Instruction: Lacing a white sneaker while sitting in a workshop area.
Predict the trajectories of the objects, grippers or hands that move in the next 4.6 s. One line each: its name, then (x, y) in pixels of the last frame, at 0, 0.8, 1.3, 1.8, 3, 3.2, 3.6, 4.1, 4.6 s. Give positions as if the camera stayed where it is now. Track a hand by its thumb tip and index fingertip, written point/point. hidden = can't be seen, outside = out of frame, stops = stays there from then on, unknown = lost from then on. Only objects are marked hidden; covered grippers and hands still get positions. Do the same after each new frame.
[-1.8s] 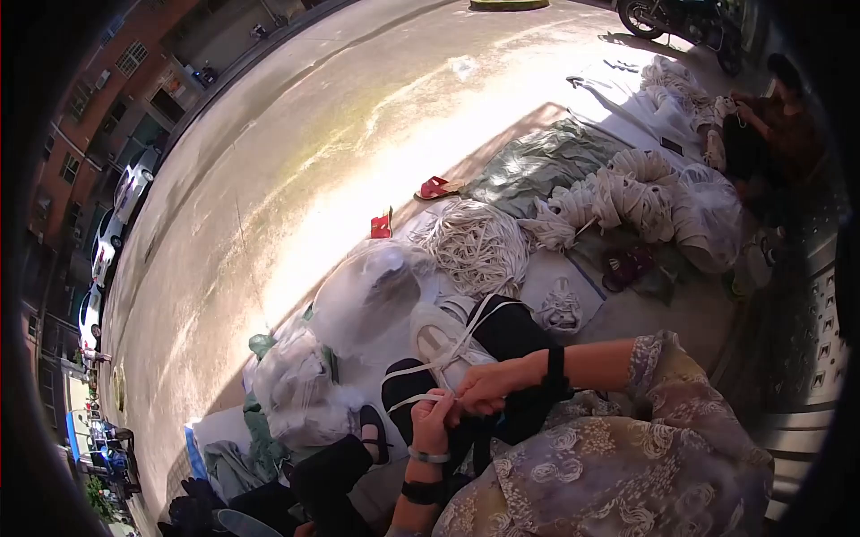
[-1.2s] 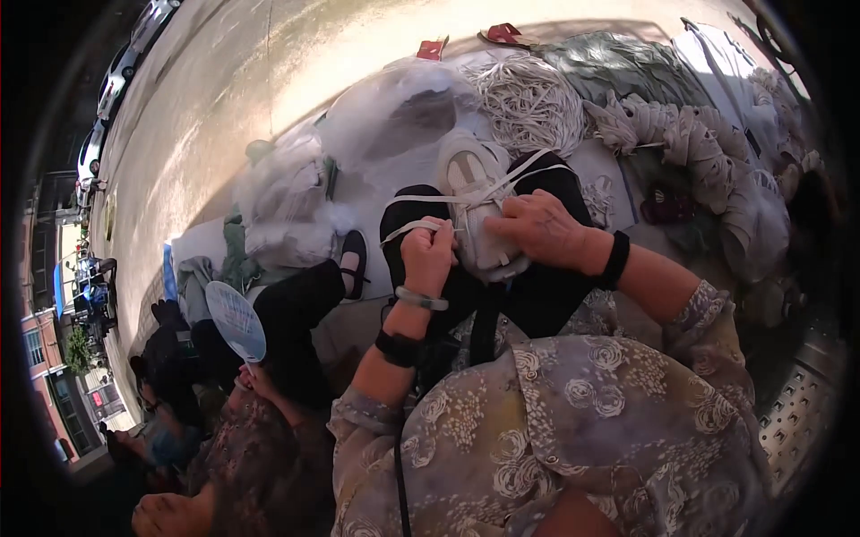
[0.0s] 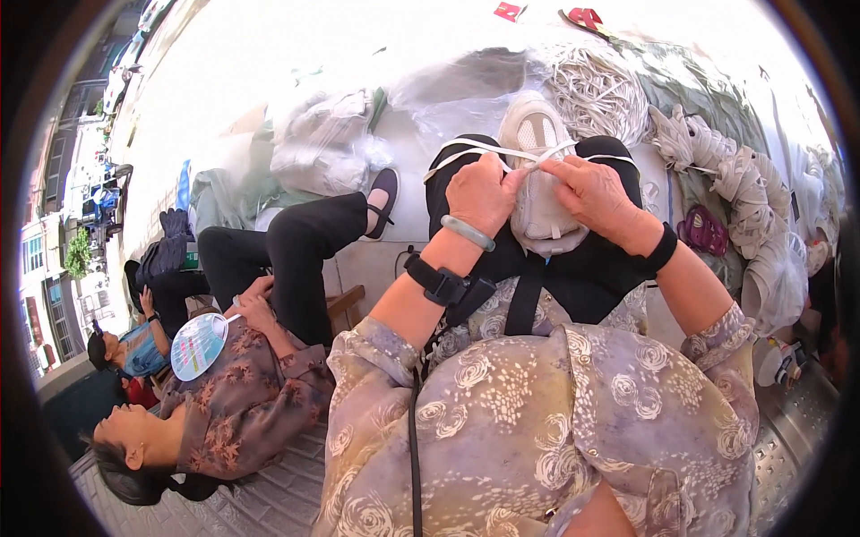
white sneaker: (542, 175) (544, 171) (549, 180) (559, 178) (558, 186) (554, 185) (552, 184) (558, 186) (563, 183)
white flat shoelace: (535, 158) (545, 161) (550, 170) (566, 172) (544, 177) (549, 177) (558, 175) (560, 180) (567, 175)
left hand: (531, 177)/(503, 181) (534, 191)/(534, 185) (534, 205)/(527, 186) (561, 184)/(560, 174) (371, 308)/(364, 307) (406, 244)/(399, 240) (505, 156)/(508, 132) (516, 160)/(518, 150) (535, 174)/(523, 201)
right hand: (567, 186)/(550, 171) (546, 182)/(552, 181) (725, 248)/(729, 255) (578, 213)/(591, 170) (578, 193)/(593, 156) (581, 173)/(595, 146) (609, 170)/(609, 139) (623, 211)/(617, 197) (619, 154)/(625, 151)

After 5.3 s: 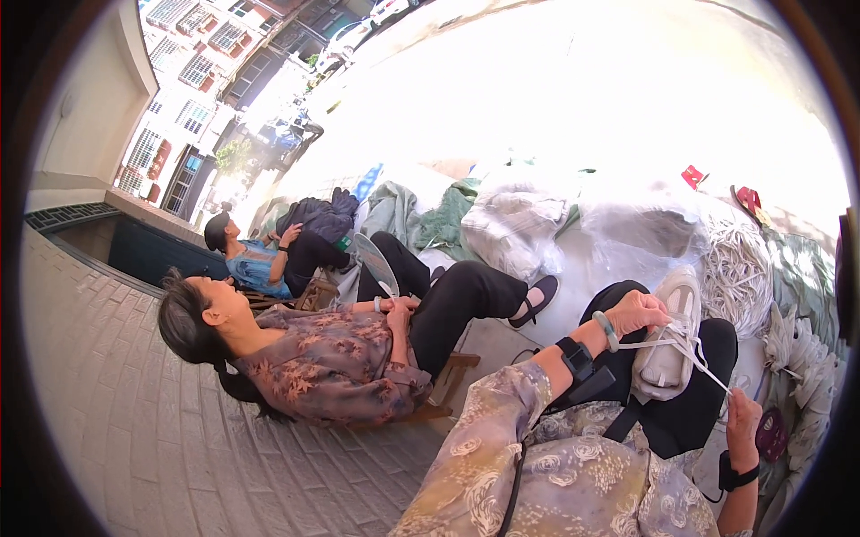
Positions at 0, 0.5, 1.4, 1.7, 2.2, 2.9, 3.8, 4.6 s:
white sneaker: (669, 336) (670, 338) (671, 338) (674, 339) (672, 339) (672, 338) (690, 340) (674, 338)
left hand: (664, 324)/(652, 331) (655, 341)/(658, 324) (645, 342)/(637, 342) (581, 353)/(570, 357) (549, 355)/(539, 360) (539, 342)/(539, 339) (410, 184)/(406, 188) (632, 243)/(621, 243)
right hand: (732, 401)/(733, 397) (724, 458)/(730, 453) (694, 352)/(696, 351) (689, 349)/(688, 347) (689, 364)/(692, 360) (735, 392)/(738, 385) unknown

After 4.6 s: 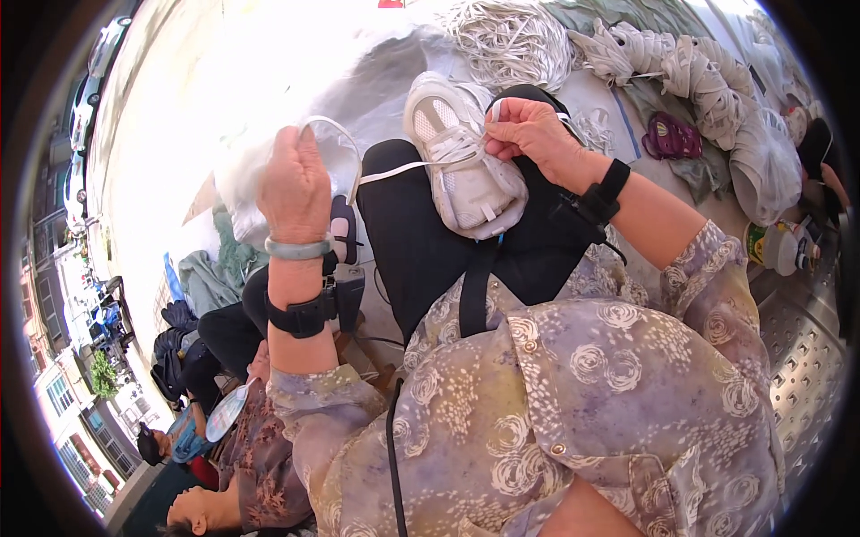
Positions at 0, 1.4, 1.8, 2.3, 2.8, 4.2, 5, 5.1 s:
white sneaker: (462, 157) (449, 141) (452, 150) (456, 157) (462, 156) (455, 151) (462, 151) (450, 143)
white flat shoelace: (457, 149) (458, 145) (447, 149) (447, 151) (458, 149) (443, 149) (464, 151) (495, 151)
left hand: (310, 132)/(305, 143) (394, 151)/(412, 147) (433, 192)/(448, 196) (349, 174)/(362, 181) (425, 163)/(428, 178) (460, 190)/(434, 174) (457, 178)/(450, 165) (508, 170)/(502, 154)
right hand: (487, 124)/(488, 129) (439, 197)/(455, 219) (449, 208)/(478, 228) (461, 192)/(490, 203) (481, 169)/(489, 169) (466, 169)/(463, 166) (575, 162)/(584, 160) (578, 173)/(589, 171)

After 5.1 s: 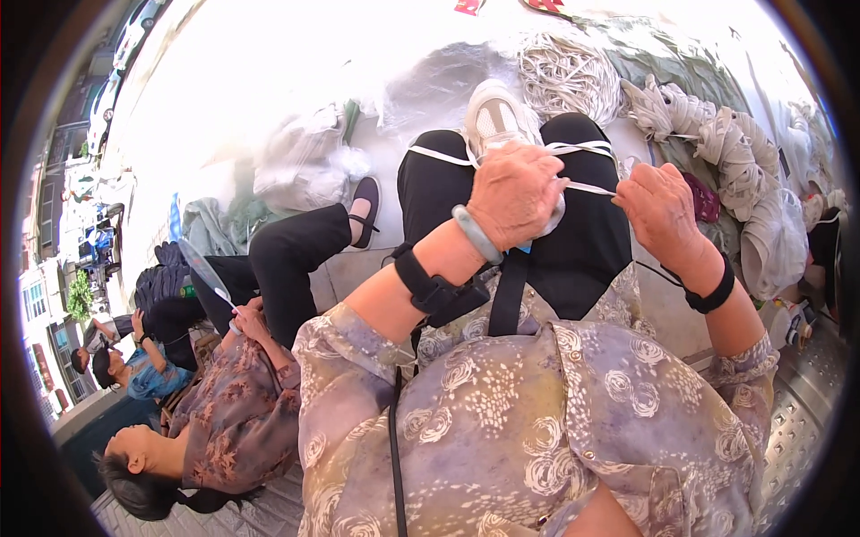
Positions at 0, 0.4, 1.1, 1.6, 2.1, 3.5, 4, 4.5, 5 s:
white flat shoelace: (554, 164) (509, 150) (502, 148) (504, 147) (506, 144) (509, 144) (509, 146) (516, 153) (510, 145)
left hand: (562, 184)/(560, 168) (574, 202)/(572, 200) (491, 181)/(485, 184) (499, 175)/(495, 177) (498, 180)/(496, 171) (506, 173)/(507, 168) (493, 170)/(492, 158) (492, 152)/(492, 141) (484, 145)/(482, 129)
right hand: (621, 202)/(632, 202) (598, 203)/(605, 198) (525, 190)/(535, 166) (528, 188)/(535, 164) (534, 182)/(531, 163) (526, 168)/(517, 160) (554, 171)/(548, 153) (574, 164)/(568, 150) (550, 164)/(552, 166)

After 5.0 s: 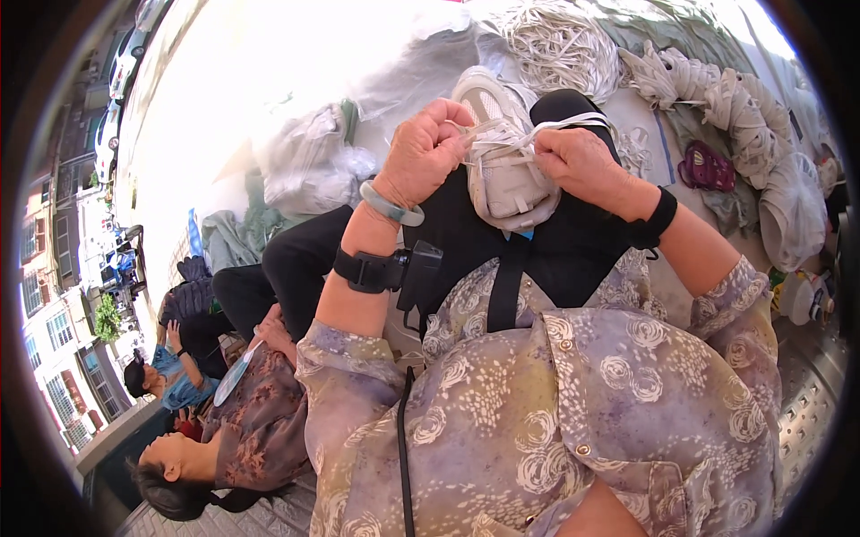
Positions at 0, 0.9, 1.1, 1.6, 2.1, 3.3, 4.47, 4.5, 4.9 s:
left hand: (472, 144)/(468, 126) (431, 149)/(434, 131) (408, 124)/(411, 126) (474, 169)/(469, 166) (473, 175)/(468, 163) (514, 153)/(509, 150) (371, 224)/(369, 225) (387, 210)/(384, 211) (479, 158)/(474, 157)
right hand: (547, 154)/(549, 155) (696, 166)/(701, 174) (709, 171)/(712, 174) (765, 200)/(768, 206) (552, 183)/(556, 144) (529, 159)/(533, 142) (533, 144)/(548, 133) (534, 140)/(547, 132) (540, 107)/(539, 111)

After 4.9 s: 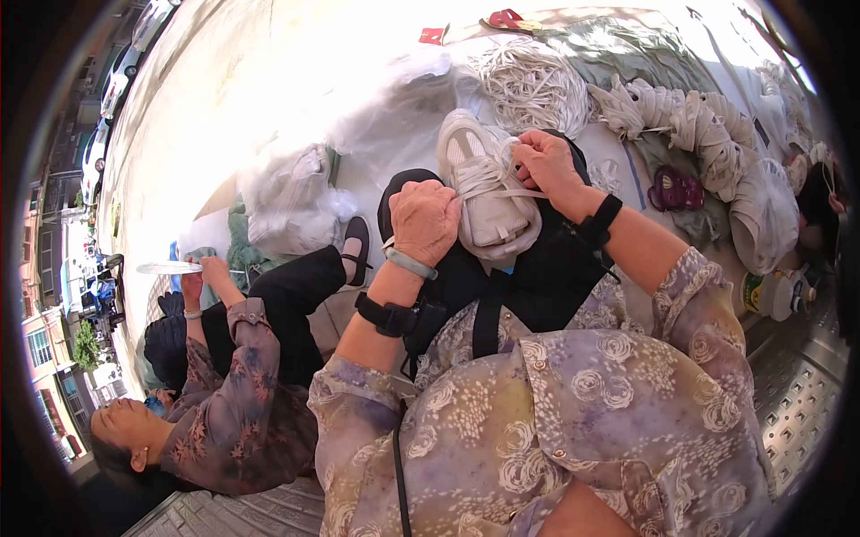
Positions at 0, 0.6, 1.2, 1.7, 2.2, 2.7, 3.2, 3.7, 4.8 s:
white flat shoelace: (482, 181) (483, 182) (484, 182) (486, 183) (493, 169) (496, 178) (506, 180) (507, 173) (478, 176)
left hand: (456, 201)/(451, 201) (457, 198)/(448, 203) (431, 250)/(422, 260) (416, 331)/(400, 333) (428, 235)/(436, 245) (454, 202)/(458, 211) (453, 218)/(457, 221) (444, 221)/(448, 228) (459, 213)/(460, 205)
right hand: (512, 150)/(511, 154) (506, 157)/(507, 167) (493, 161)/(503, 179) (499, 160)/(497, 169) (577, 81)/(534, 82) (718, 11)/(706, 9) (718, 3)/outside unknown

